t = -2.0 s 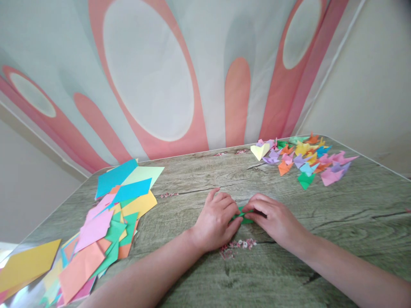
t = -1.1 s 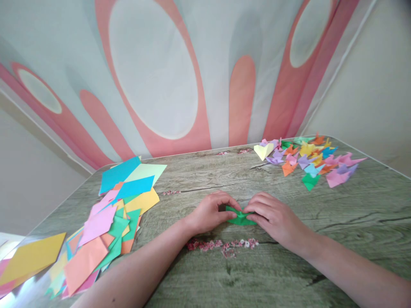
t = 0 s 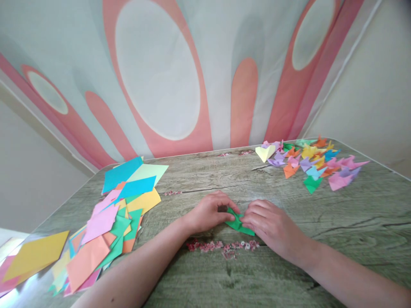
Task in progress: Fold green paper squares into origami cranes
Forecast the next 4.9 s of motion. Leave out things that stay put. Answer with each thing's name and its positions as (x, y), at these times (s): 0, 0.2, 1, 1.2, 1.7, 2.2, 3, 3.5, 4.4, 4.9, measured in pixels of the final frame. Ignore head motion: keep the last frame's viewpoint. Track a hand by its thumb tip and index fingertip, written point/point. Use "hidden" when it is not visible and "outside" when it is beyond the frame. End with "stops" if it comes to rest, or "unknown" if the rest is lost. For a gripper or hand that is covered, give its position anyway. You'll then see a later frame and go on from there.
green origami paper: (239, 223) (238, 225) (246, 207) (244, 204) (245, 204) (245, 206) (245, 206) (243, 207) (248, 213) (245, 208)
left hand: (236, 219)/(240, 215) (235, 217)/(237, 218) (247, 210)/(244, 205) (245, 207)/(241, 203) (245, 207)/(241, 203) (246, 209)/(244, 207) (246, 208)/(246, 205) (242, 204)/(240, 206) (243, 211)/(244, 213) (246, 209)/(242, 210)
right hand: (245, 224)/(245, 228) (245, 224)/(246, 231) (252, 211)/(248, 208) (253, 210)/(252, 206) (251, 210)/(251, 209) (253, 212)/(251, 212) (252, 211)/(250, 209) (253, 210)/(249, 206) (254, 207)/(250, 210) (252, 208)/(249, 197)

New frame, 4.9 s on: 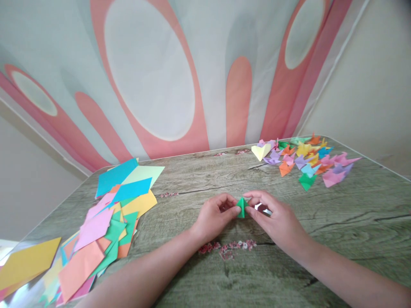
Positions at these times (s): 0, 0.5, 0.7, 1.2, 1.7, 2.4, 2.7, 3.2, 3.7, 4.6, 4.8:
green origami paper: (242, 208) (239, 205) (240, 207) (243, 208) (245, 210) (247, 210) (249, 213) (246, 212) (243, 209) stops
left hand: (242, 209)/(239, 210) (237, 202)/(230, 204) (239, 203)/(232, 205) (239, 205)/(234, 205) (241, 205)/(235, 205) (245, 211)/(238, 205) (248, 214)/(243, 207) (240, 206)/(234, 207) (233, 203)/(230, 201) (235, 213)/(240, 208) (235, 213)/(239, 207)
right hand: (249, 208)/(245, 197) (247, 210)/(246, 210) (246, 211)/(248, 214) (249, 207)/(245, 207) (249, 205)/(245, 200) (249, 204)/(245, 202) (249, 205)/(245, 204) (251, 211)/(247, 207) (250, 212)/(245, 209) (249, 212)/(242, 206) (249, 211)/(242, 208)

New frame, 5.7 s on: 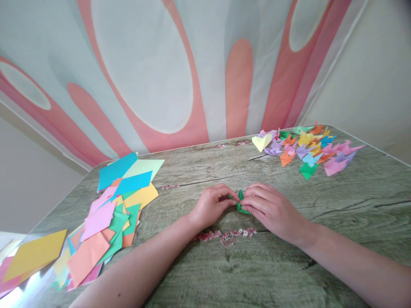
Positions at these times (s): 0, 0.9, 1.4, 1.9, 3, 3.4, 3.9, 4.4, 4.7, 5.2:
green origami paper: (241, 203) (243, 203) (244, 200) (248, 205) (253, 212) (254, 212) (255, 215) (255, 213) stops
left hand: (237, 202)/(240, 202) (240, 201)/(241, 201) (240, 196)/(237, 196) (243, 199)/(239, 200) (246, 205)/(244, 208) (246, 205)/(243, 208) (246, 206)/(243, 210) (246, 208)/(243, 211) (244, 206)/(242, 211) (245, 204)/(243, 207)
right hand: (244, 207)/(243, 209) (251, 200)/(242, 197) (253, 196)/(247, 193) (253, 195)/(249, 195) (251, 198)/(250, 204) (250, 197)/(247, 203) (249, 199)/(248, 207) (251, 199)/(251, 205) (252, 196)/(251, 201) (249, 199)/(249, 203)

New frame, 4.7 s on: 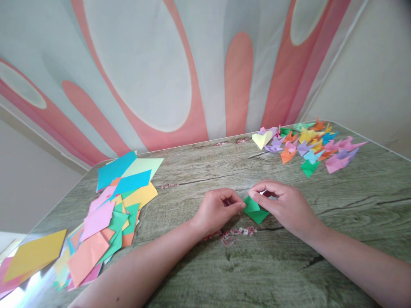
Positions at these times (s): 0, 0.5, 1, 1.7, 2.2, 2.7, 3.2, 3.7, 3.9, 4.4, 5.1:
green origami paper: (256, 210) (253, 212) (253, 215) (243, 192) (244, 201) (244, 202) (241, 200) (243, 199) (244, 200) stops
left hand: (244, 205)/(242, 210) (245, 202)/(243, 205) (245, 202)/(242, 207) (236, 189)/(232, 192) (237, 201)/(238, 200) (237, 199)/(233, 200) (235, 200)/(236, 197) (233, 195)/(235, 194) (237, 199)/(238, 198) (243, 204)/(239, 200) (241, 204)/(238, 197)
right hand: (253, 194)/(252, 200) (249, 197)/(250, 202) (250, 199)/(249, 203) (250, 193)/(249, 191) (251, 196)/(246, 193) (251, 201)/(243, 194) (247, 204)/(244, 200) (251, 198)/(247, 196) (249, 202)/(246, 199) (248, 207)/(246, 202) (249, 206)/(243, 199)

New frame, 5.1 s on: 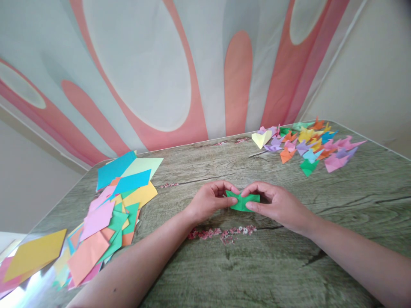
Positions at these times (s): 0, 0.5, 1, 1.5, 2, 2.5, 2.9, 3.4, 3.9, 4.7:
left hand: (241, 203)/(238, 196) (243, 207)/(239, 197) (241, 205)/(238, 196) (239, 204)/(238, 197) (238, 201)/(235, 194) (235, 199)/(232, 192) (232, 197)/(231, 192) (238, 199)/(242, 192) (239, 198)/(242, 196) (241, 203)/(242, 198)

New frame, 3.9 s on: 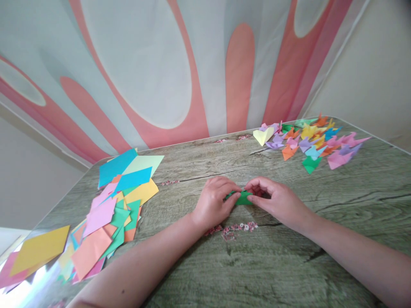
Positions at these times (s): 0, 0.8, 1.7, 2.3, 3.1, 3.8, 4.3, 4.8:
green origami paper: (241, 198) (243, 200) (246, 199) (248, 204) (242, 194) (239, 201) stops
left hand: (240, 195)/(243, 193) (242, 200)/(243, 195) (243, 197)/(241, 197) (242, 193)/(237, 197) (236, 205)/(231, 212) (227, 223)/(239, 214) (229, 213)/(235, 217) (224, 223)/(232, 223)
right hand: (249, 197)/(246, 192) (249, 197)/(246, 196) (250, 193)/(251, 199) (249, 196)/(251, 203) (246, 207)/(242, 202) (249, 210)/(241, 210) (254, 212)/(247, 213) (248, 204)/(244, 206)

